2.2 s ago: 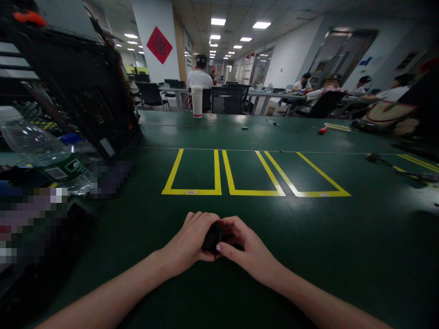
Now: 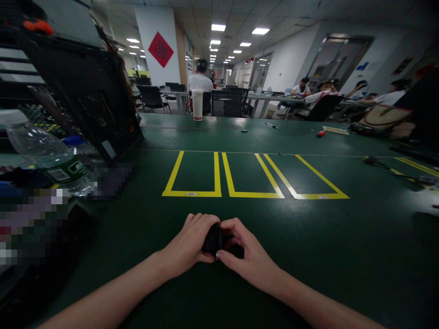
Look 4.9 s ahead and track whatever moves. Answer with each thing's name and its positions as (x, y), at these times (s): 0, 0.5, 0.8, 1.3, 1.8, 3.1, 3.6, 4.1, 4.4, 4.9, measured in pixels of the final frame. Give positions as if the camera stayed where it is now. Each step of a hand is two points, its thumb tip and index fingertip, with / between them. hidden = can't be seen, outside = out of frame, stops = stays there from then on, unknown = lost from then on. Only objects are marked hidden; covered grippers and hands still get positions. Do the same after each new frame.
right hand: (220, 252)/(217, 232) (219, 249)/(217, 234) (220, 250)/(218, 237) (220, 246)/(217, 229) (220, 251)/(218, 235) (220, 250)/(218, 234) (221, 254)/(217, 238) (219, 255)/(217, 234) (221, 250)/(219, 232) (221, 251)/(219, 240)

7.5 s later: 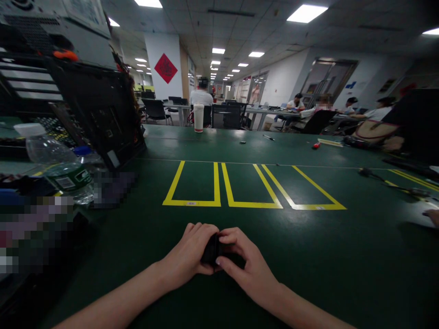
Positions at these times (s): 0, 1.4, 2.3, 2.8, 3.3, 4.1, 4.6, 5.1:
small black cylindrical object: (211, 250) (211, 252) (211, 251) (211, 252) (212, 251) (216, 286) (212, 306) (209, 319)
left hand: (212, 267)/(222, 238) (214, 270)/(221, 239) (215, 269)/(222, 238) (214, 270)/(221, 238) (216, 267)/(220, 235) (222, 308)/(232, 267) outside/(223, 280) outside/(222, 293)
right hand: (222, 261)/(219, 247) (219, 265)/(216, 244) (220, 263)/(218, 244) (221, 269)/(218, 249) (220, 260)/(220, 240) (219, 293)/(217, 265) (213, 320)/(212, 284) outside/(213, 309)

